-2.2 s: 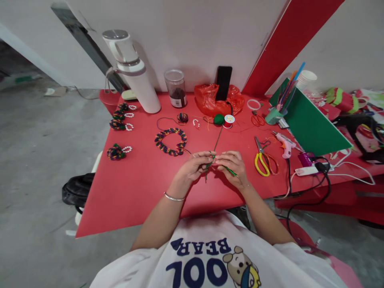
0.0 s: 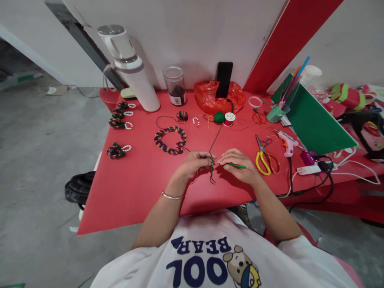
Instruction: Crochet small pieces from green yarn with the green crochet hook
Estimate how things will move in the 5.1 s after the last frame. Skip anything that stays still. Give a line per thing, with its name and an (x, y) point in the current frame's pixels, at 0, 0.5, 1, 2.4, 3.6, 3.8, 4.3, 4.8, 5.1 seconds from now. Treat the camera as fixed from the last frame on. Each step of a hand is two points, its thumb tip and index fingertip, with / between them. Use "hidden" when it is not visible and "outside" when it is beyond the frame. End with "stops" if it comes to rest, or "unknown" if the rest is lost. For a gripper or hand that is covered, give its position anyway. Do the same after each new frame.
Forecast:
green crochet hook: (234, 166) (235, 163) (232, 161) (227, 172) (235, 159) (235, 160) (236, 163) (233, 160) (232, 161)
left hand: (214, 164)/(215, 158) (211, 164)/(216, 160) (215, 160)/(216, 153) (215, 156)/(214, 151) (213, 161)/(214, 154) (212, 162)/(215, 155) (209, 165)/(214, 158) (215, 161)/(215, 155) (216, 160)/(215, 154)
right hand: (222, 167)/(219, 167) (225, 164)/(221, 165) (226, 157)/(222, 158) (217, 166)/(214, 162) (228, 161)/(222, 159) (227, 163)/(222, 161) (226, 168)/(222, 166) (225, 160)/(219, 159) (222, 159)/(218, 158)

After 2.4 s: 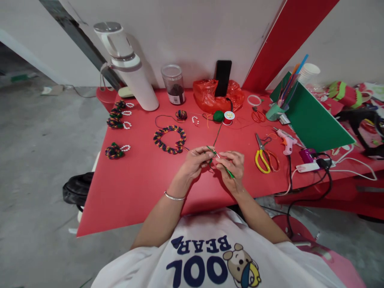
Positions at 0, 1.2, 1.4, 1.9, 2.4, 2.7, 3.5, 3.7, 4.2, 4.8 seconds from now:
green crochet hook: (227, 170) (235, 158) (235, 159) (236, 161) (233, 159) (232, 160) (235, 158) (233, 159) (228, 166) (227, 162)
small green crocheted yarn piece: (210, 161) (208, 163) (207, 164) (206, 166) (210, 164) (211, 162) (210, 155) (213, 156) (211, 156) (211, 150)
left hand: (215, 155)/(214, 150) (213, 160)/(214, 153) (212, 161)/(214, 153) (209, 163)/(214, 156) (215, 160)/(215, 153) (216, 159)/(215, 153) (215, 155)/(214, 150) (216, 156)/(215, 150) (215, 157)/(215, 149) (215, 152)/(211, 147)
right hand: (217, 165)/(214, 161) (228, 159)/(222, 158) (227, 161)/(222, 159) (227, 167)/(222, 164) (224, 158)/(219, 158) (222, 158)/(217, 156) (227, 155)/(223, 156) (223, 157)/(220, 157) (218, 164)/(214, 161) (217, 158)/(213, 156)

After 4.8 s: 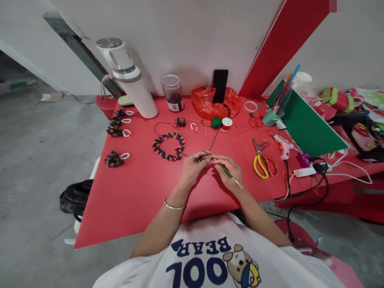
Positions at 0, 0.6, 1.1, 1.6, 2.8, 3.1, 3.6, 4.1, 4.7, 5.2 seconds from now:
green crochet hook: (226, 170) (226, 167) (232, 162) (234, 161) (223, 175) (220, 174) (231, 169) (236, 165) (231, 169) (220, 173)
small green crocheted yarn piece: (209, 158) (207, 160) (210, 163) (210, 166) (206, 160) (208, 160) (210, 163) (212, 166) (209, 160) (210, 160)
left hand: (213, 160)/(209, 154) (210, 161)/(209, 156) (212, 165)/(211, 161) (212, 167)/(212, 162) (210, 160)/(207, 155) (210, 160)/(208, 157) (211, 163)/(209, 160) (211, 164)/(211, 159) (214, 162)/(211, 154) (213, 161)/(210, 153)
right hand: (216, 165)/(212, 163) (218, 166)/(213, 164) (225, 162)/(219, 164) (226, 162)/(223, 168) (212, 170)/(210, 169) (212, 170)/(209, 166) (222, 171)/(217, 170) (227, 165)/(222, 167) (220, 165)/(216, 165) (212, 168)/(209, 163)

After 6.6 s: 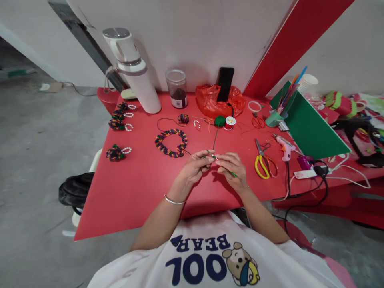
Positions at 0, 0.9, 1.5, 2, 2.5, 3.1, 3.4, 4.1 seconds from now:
left hand: (215, 160)/(213, 153) (214, 158)/(210, 149) (212, 162)/(213, 152) (213, 162)/(213, 153) (212, 162)/(213, 153) (213, 156)/(209, 147) stops
right hand: (218, 170)/(214, 163) (218, 167)/(211, 161) (215, 172)/(213, 164) (219, 174)/(215, 165) (219, 174)/(216, 166) (215, 164)/(211, 158) (215, 165)/(211, 159) (213, 163)/(209, 159)

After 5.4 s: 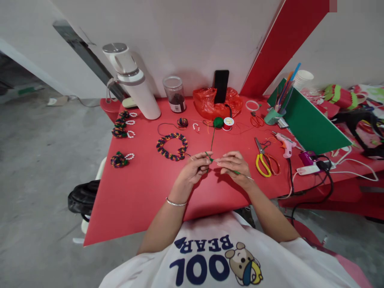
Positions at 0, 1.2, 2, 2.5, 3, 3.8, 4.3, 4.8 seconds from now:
green crochet hook: (233, 170) (234, 167) (231, 171) (232, 165) (236, 161) (238, 159) (236, 161) (233, 169)
left hand: (211, 163)/(212, 154) (216, 169)/(218, 160) (216, 159)/(213, 152) (215, 160)/(214, 155) (216, 163)/(215, 158) (216, 163)/(214, 158) (216, 162)/(214, 157) (214, 160)/(212, 155)
right hand: (220, 172)/(216, 165) (224, 167)/(218, 166) (218, 166)/(214, 162) (224, 163)/(217, 160) (229, 159)/(222, 163) (229, 161)/(224, 166) (226, 162)/(221, 167) (219, 167)/(216, 167)

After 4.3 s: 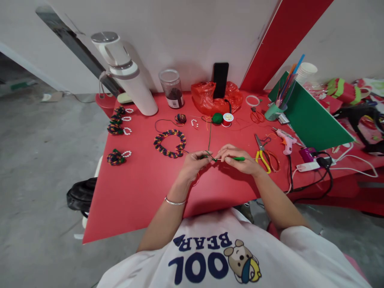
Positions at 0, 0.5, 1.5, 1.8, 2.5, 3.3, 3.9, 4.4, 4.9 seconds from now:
green crochet hook: (235, 158) (232, 167) (232, 166) (238, 162) (231, 164) (228, 169) (234, 167) (240, 167) (239, 164)
right hand: (225, 160)/(220, 164) (218, 164)/(215, 165) (220, 169)/(214, 164) (228, 164)/(222, 165) (220, 161)/(214, 160) (216, 169)/(211, 161) (224, 171)/(216, 165) (230, 169)/(223, 169) (234, 164)/(225, 167)

